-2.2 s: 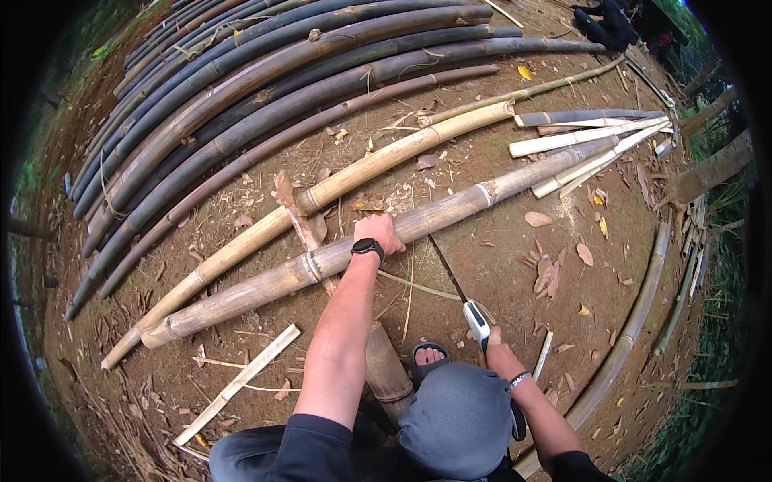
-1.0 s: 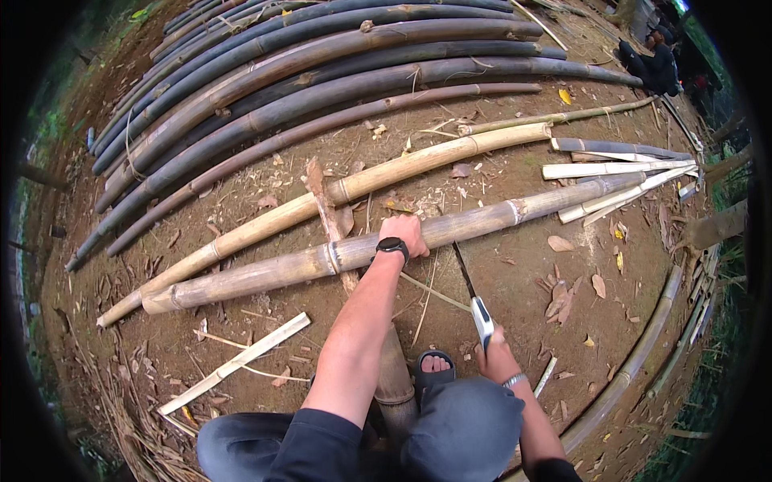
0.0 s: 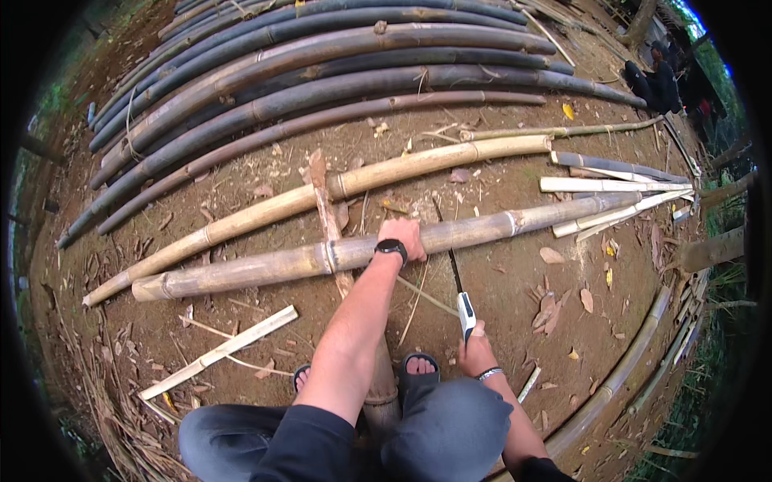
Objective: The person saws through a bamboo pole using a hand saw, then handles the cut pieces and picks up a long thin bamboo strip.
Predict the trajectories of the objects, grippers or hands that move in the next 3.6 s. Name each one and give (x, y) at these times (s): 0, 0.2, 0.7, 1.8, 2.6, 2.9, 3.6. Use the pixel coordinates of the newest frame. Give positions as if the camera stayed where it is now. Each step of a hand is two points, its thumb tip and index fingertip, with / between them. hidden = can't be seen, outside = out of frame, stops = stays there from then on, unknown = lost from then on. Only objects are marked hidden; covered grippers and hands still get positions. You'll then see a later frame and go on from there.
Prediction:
hand saw with white and black handle: (466, 308) (460, 298) (475, 292) (473, 294) (466, 291) (469, 288) (465, 294)
thick grey-brown bamboo pole: (425, 239) (424, 239) (421, 232) (436, 218) stops
left hand: (423, 258)/(408, 240) (419, 258)/(405, 227) (393, 253)/(386, 226) (405, 239)/(401, 213) stops
right hand: (460, 336)/(477, 319) (459, 329)/(473, 315) (477, 328)/(490, 315) (470, 323)/(483, 313) (462, 322)/(478, 311) (466, 319)/(482, 307) (465, 330)/(479, 317)

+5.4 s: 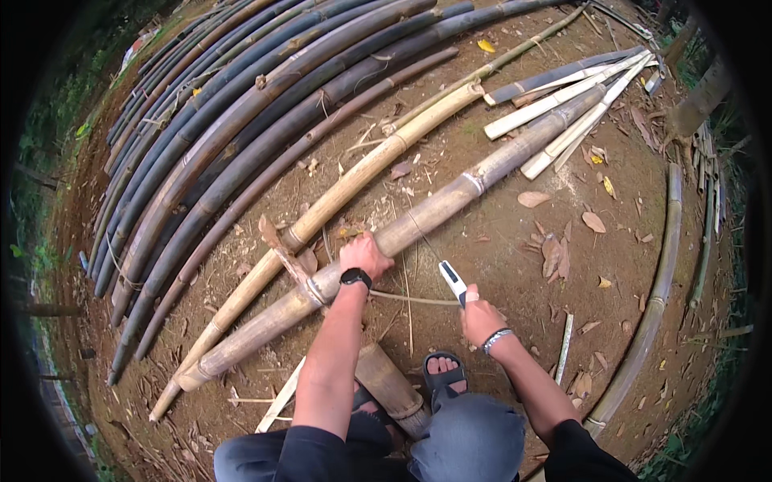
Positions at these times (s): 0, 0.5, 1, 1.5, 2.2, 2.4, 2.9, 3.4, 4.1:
hand saw with white and black handle: (451, 277) (458, 285) (455, 297) (478, 309) (443, 293) (438, 280) (455, 275) (456, 272) (459, 254)
thick grey-brown bamboo pole: (396, 236) (402, 231) (394, 242) (402, 235) (376, 205) (373, 212) (384, 208) (389, 214) (398, 203)
left hand: (394, 258)/(372, 238) (391, 256)/(370, 237) (390, 266)/(367, 246) (395, 264)/(378, 244) (368, 231)/(347, 211) (368, 236)/(348, 215) (374, 232)/(356, 212) (383, 235)/(366, 215) (384, 224)/(372, 207)
right hand: (473, 312)/(480, 290) (478, 324)/(480, 311) (476, 327)/(479, 312) (489, 342)/(496, 327) (451, 317)/(459, 302) (445, 311)/(454, 295) (470, 318)/(479, 297) (468, 304)/(479, 283) (477, 300)/(487, 278)

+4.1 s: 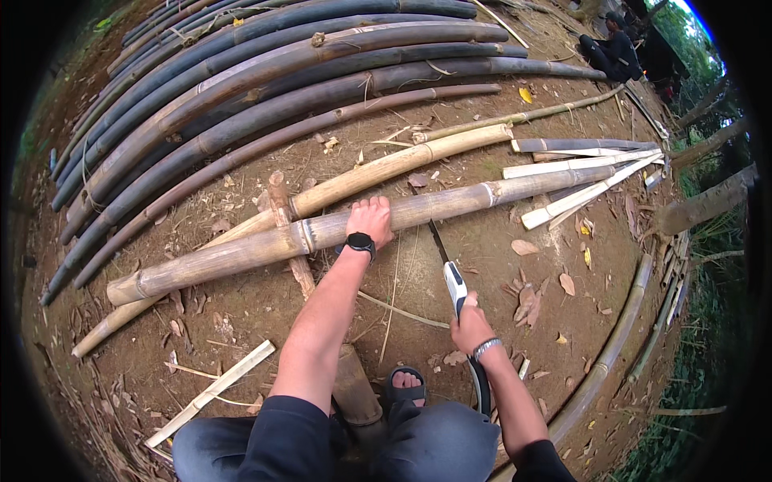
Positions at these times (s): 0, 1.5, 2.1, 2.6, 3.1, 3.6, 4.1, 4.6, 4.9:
hand saw with white and black handle: (455, 281) (472, 301) (456, 287) (461, 322) (448, 286) (446, 287) (438, 296) (449, 290) (444, 294)
thick grey-brown bamboo pole: (407, 213) (409, 210) (408, 220) (397, 220) (403, 227) (405, 226) (396, 232) (391, 235) (387, 242)
left hand: (386, 230)/(380, 209) (387, 224)/(382, 207) (388, 241)/(377, 215) (381, 239)/(372, 216) (390, 246)/(377, 222) (389, 249)/(374, 225) (377, 256)/(371, 210) (373, 262)/(359, 234) (370, 263)/(357, 239)
right hand: (462, 328)/(474, 310) (478, 340)/(496, 318) (458, 324)/(471, 308) (459, 347)/(474, 328) (448, 317)/(463, 300) (447, 319)/(459, 306) (440, 327)/(453, 315) (454, 323)/(466, 312) (448, 322)/(458, 313)

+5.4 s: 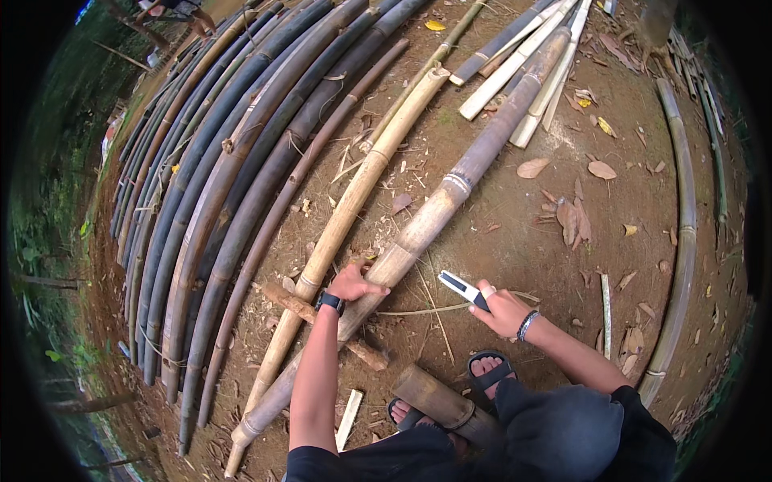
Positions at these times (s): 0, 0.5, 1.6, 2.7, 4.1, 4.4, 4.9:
hand saw with white and black handle: (458, 286) (461, 296) (478, 283) (491, 274) (497, 283) stops
thick grey-brown bamboo pole: (391, 265) (395, 266) (409, 247) (423, 240) (398, 239) (401, 236) (386, 241)
left hand: (385, 291)/(366, 260) (400, 295)/(369, 274) (408, 275)/(384, 257) (419, 267)/(398, 254) (391, 258)/(378, 248) (398, 267)/(380, 254) (378, 261)/(368, 251)
right hand: (474, 307)/(484, 294) (475, 315)/(487, 302) (490, 306)/(502, 291) (504, 302)/(515, 286) (505, 304)/(517, 283) (510, 313)/(523, 283) (508, 306)/(520, 281)

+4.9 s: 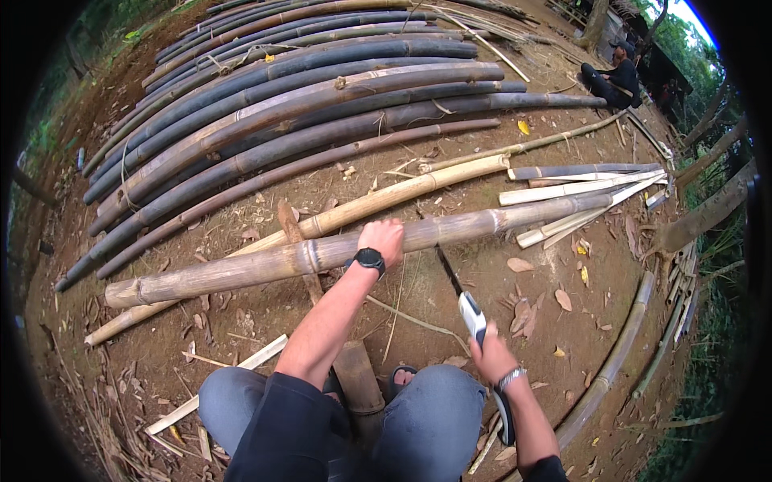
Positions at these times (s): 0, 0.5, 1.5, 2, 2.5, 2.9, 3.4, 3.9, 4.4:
hand saw with white and black handle: (472, 313) (466, 297) (458, 326) (454, 303) (457, 301) (457, 299) (462, 305) (461, 336) (467, 293)
thick grey-brown bamboo pole: (414, 236) (427, 247) (407, 244) (415, 253) (418, 247) (418, 250) (427, 258) (413, 256) (432, 254)
left hand: (396, 245)/(394, 234) (402, 263)/(398, 248) (389, 267)/(380, 247) (397, 275)/(388, 250) (392, 270)/(386, 244) (396, 268)/(391, 245) (403, 268)/(401, 250) (395, 274)/(393, 252) (406, 274)/(404, 250)
right hand: (469, 334)/(484, 324) (466, 328)/(482, 318) (458, 346)/(470, 337) (460, 329)/(470, 324) (457, 332)/(468, 327) (459, 330)/(471, 324) (459, 333)/(470, 328) (463, 353)/(474, 347) (468, 356)/(480, 348)

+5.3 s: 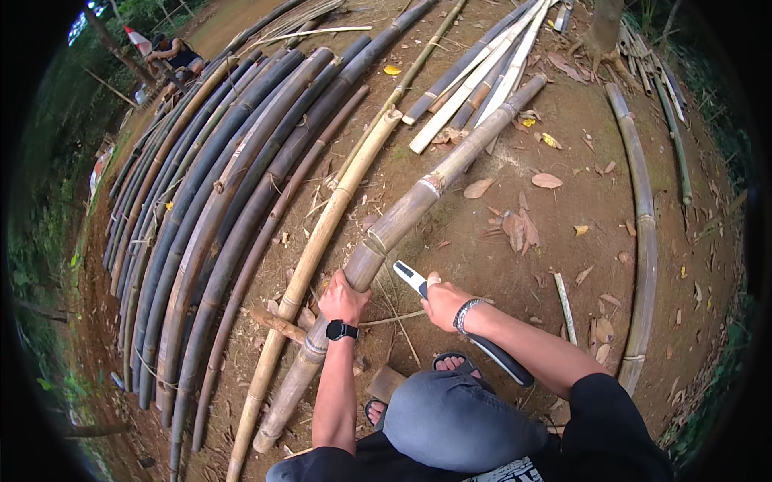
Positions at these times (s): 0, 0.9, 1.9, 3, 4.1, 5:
hand saw with white and black handle: (414, 278) (406, 277) (411, 277) (391, 272) (432, 300) (422, 304)
thick grey-brown bamboo pole: (365, 258) (370, 272) (361, 272) (341, 264) (365, 281) (314, 337)
left hand: (366, 291)/(342, 278) (373, 298)/(348, 283) (365, 297)/(338, 279) (346, 289)/(324, 278) (366, 307)/(346, 298) (353, 299)/(332, 288)
right hand: (435, 307)/(444, 292) (422, 297)/(431, 285) (426, 295)/(435, 284) (401, 291)/(411, 280) (443, 315)/(454, 306) (435, 322)/(446, 310)

